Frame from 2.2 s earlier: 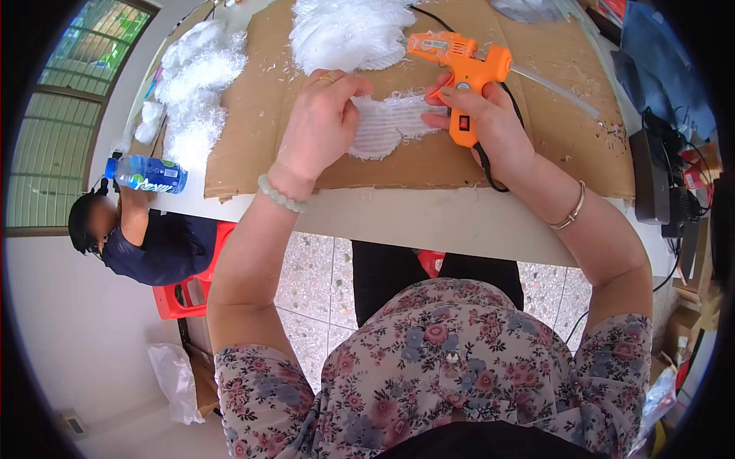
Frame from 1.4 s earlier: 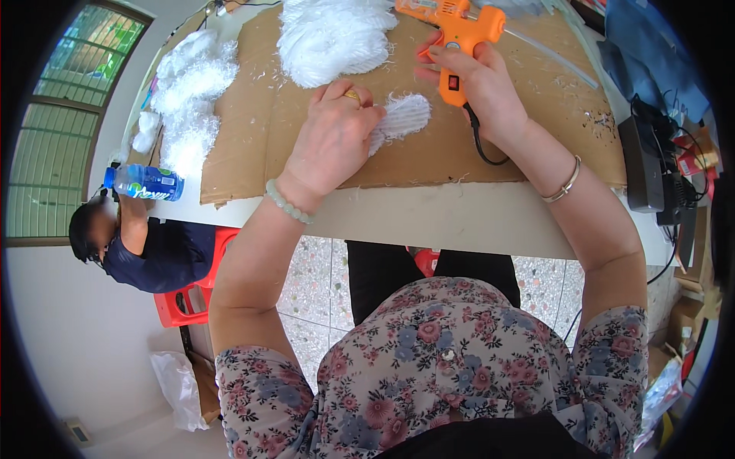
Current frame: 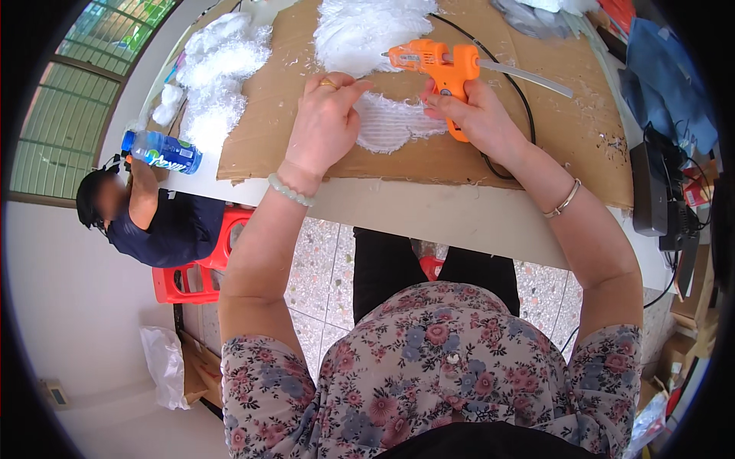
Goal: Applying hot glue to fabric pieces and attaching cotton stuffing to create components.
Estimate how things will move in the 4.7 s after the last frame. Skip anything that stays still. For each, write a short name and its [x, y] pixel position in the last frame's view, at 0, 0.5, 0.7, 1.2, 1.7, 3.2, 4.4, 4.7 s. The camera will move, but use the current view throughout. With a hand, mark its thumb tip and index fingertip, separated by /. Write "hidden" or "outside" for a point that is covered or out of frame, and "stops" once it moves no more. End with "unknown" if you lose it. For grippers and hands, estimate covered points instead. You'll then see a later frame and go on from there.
orange hot glue gun: [446, 68] [445, 70] [444, 69] [453, 69] [444, 87] [432, 94] [472, 68] [471, 70]
left hand: [345, 103]/[366, 93] [361, 109]/[382, 101] [349, 116]/[369, 108] [303, 108]/[299, 106] [338, 115]/[345, 111] [349, 118]/[356, 113] [368, 103]/[372, 98] [354, 90]/[356, 88]
right hand: [435, 99]/[427, 90] [436, 102]/[428, 92] [435, 103]/[426, 93] [441, 100]/[432, 88] [441, 118]/[427, 104] [428, 121]/[443, 134] [479, 78]/[461, 89] [473, 79]/[456, 90]

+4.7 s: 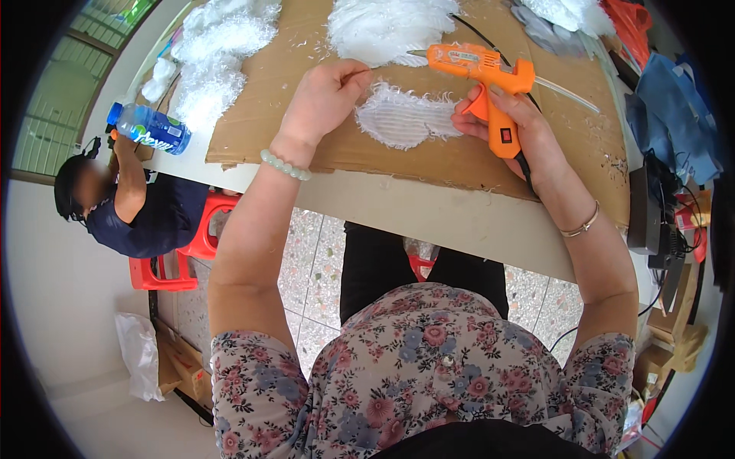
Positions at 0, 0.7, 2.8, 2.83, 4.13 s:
orange hot glue gun: [494, 76] [493, 80] [546, 104] [547, 103] [523, 115]
white ribbed furry fabric piece: [403, 116] [411, 117] [420, 114] stops
left hand: [365, 79]/[366, 78] [366, 116]/[371, 112] [402, 155]/[398, 133] stops
right hand: [495, 86]/[474, 94] [488, 89]/[465, 91] [540, 128]/[537, 126] [539, 127]/[535, 125] [516, 141]/[520, 140]

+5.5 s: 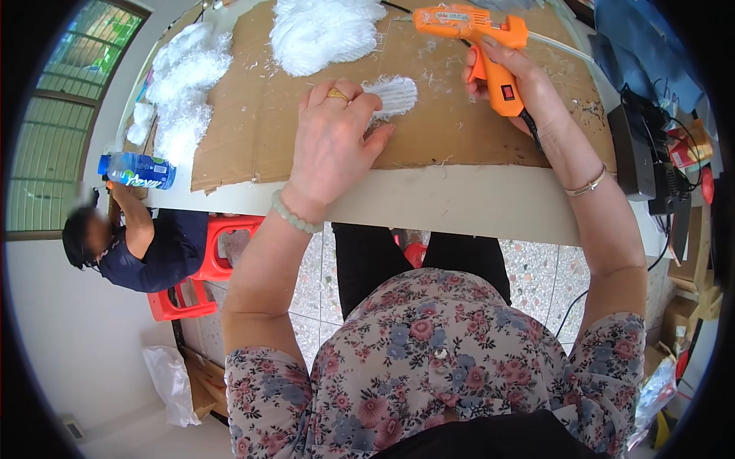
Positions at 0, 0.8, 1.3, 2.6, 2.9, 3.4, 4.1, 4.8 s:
orange hot glue gun: [487, 37] [491, 35] [492, 32] [425, 31] [420, 39] [423, 39] [409, 37] [418, 30]
white ribbed furry fabric piece: [380, 99] [375, 95] [367, 96] [374, 97] [356, 107] [371, 106] [355, 111] [346, 111]
left hand: [381, 125]/[376, 109] [378, 103]/[372, 98] [374, 99]/[373, 87] [368, 109]/[378, 97] [340, 90]/[351, 81] [356, 102]/[374, 92] [329, 95]/[345, 76] [292, 105]/[296, 95]
right hand: [485, 41]/[468, 60] [485, 36]/[466, 54] [484, 32]/[468, 53] [412, 31]/[399, 45] [408, 39]/[395, 50] [412, 38]/[399, 52] [395, 43]/[385, 51] [403, 36]/[389, 44]

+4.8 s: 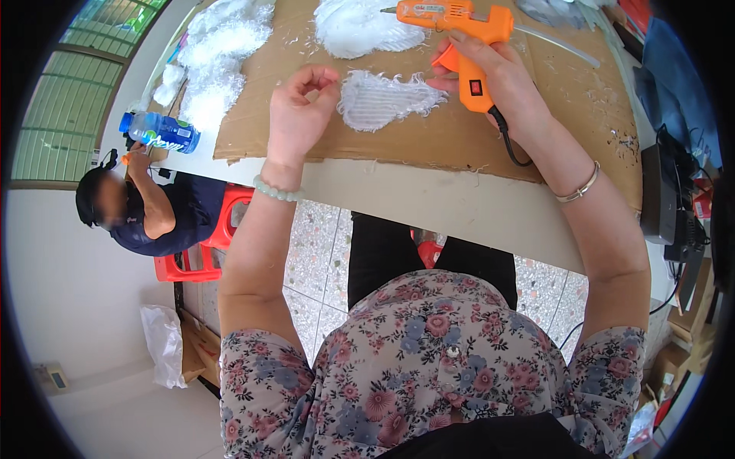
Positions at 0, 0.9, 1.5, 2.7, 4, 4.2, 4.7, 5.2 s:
orange hot glue gun: [471, 30] [505, 74] [493, 87] [468, 93] [443, 82] [463, 61] [467, 42] [460, 48]
left hand: [331, 85]/[336, 75] [364, 133]/[372, 121] [370, 136]/[373, 127] [346, 126]/[359, 109] [334, 121]/[340, 96] [334, 126]/[335, 107] [352, 120]/[350, 119] [341, 86]/[337, 85]
right hand: [456, 34]/[439, 39] [504, 93]/[487, 88] [488, 111]/[492, 113] [465, 122]/[471, 119] [439, 109]/[454, 115] [459, 78]/[461, 90] [460, 50]/[449, 57] [450, 55]/[435, 69]

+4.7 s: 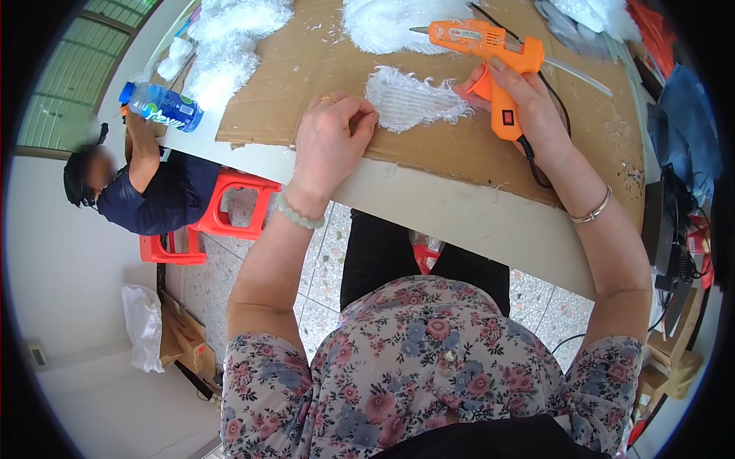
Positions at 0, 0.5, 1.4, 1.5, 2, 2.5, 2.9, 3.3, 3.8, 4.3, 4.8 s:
orange hot glue gun: [501, 57] [492, 62] [487, 65] [487, 65] [488, 64] [487, 64] [488, 64] [489, 61] [508, 58] [502, 58] [500, 47]
white ribbed furry fabric piece: [411, 100] [404, 99] [403, 93] [405, 92] [410, 88] [409, 86] [415, 86] [409, 84] [411, 82] [414, 79] [417, 78]
left hand: [371, 117]/[369, 115] [363, 80]/[359, 79] [373, 88]/[367, 74] [363, 83]/[354, 70] [393, 100]/[390, 92] [384, 82]/[383, 67] [406, 85]/[400, 74] [398, 71]/[394, 70] [392, 109]/[384, 122] [417, 121]/[416, 97] [424, 122]/[420, 97]
right hand: [493, 64]/[479, 68] [482, 68]/[463, 78] [476, 72]/[456, 76] [475, 72]/[455, 76] [475, 72]/[456, 77] [475, 71]/[456, 73] [476, 71]/[456, 71] [478, 67]/[458, 73] [499, 56]/[477, 64] [491, 59]/[472, 67] [482, 51]/[463, 54]

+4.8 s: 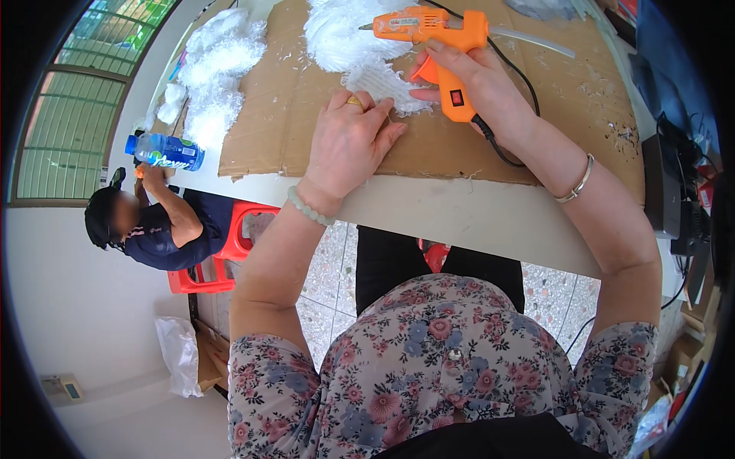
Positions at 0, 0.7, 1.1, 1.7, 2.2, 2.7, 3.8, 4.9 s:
orange hot glue gun: [449, 37] [416, 46] [416, 44] [396, 40] [391, 43] [399, 44] outside [391, 6]
white ribbed furry fabric piece: [386, 86] [375, 86] [374, 82] [367, 87] [361, 84] [366, 85] [403, 87] [399, 88]
left hand: [398, 127]/[389, 104] [353, 130]/[345, 118] [380, 129]/[372, 109] [345, 111]/[348, 111] [387, 141]/[373, 135] [377, 120]/[363, 117] [383, 94]/[367, 95] [380, 97]/[365, 99]
right hand: [429, 47]/[417, 54] [397, 58]/[393, 64] [394, 57]/[387, 62] [376, 52]/[377, 61] [374, 55]/[369, 63] [384, 52]/[377, 57] outside/[398, 7] [374, 19]/[375, 23]

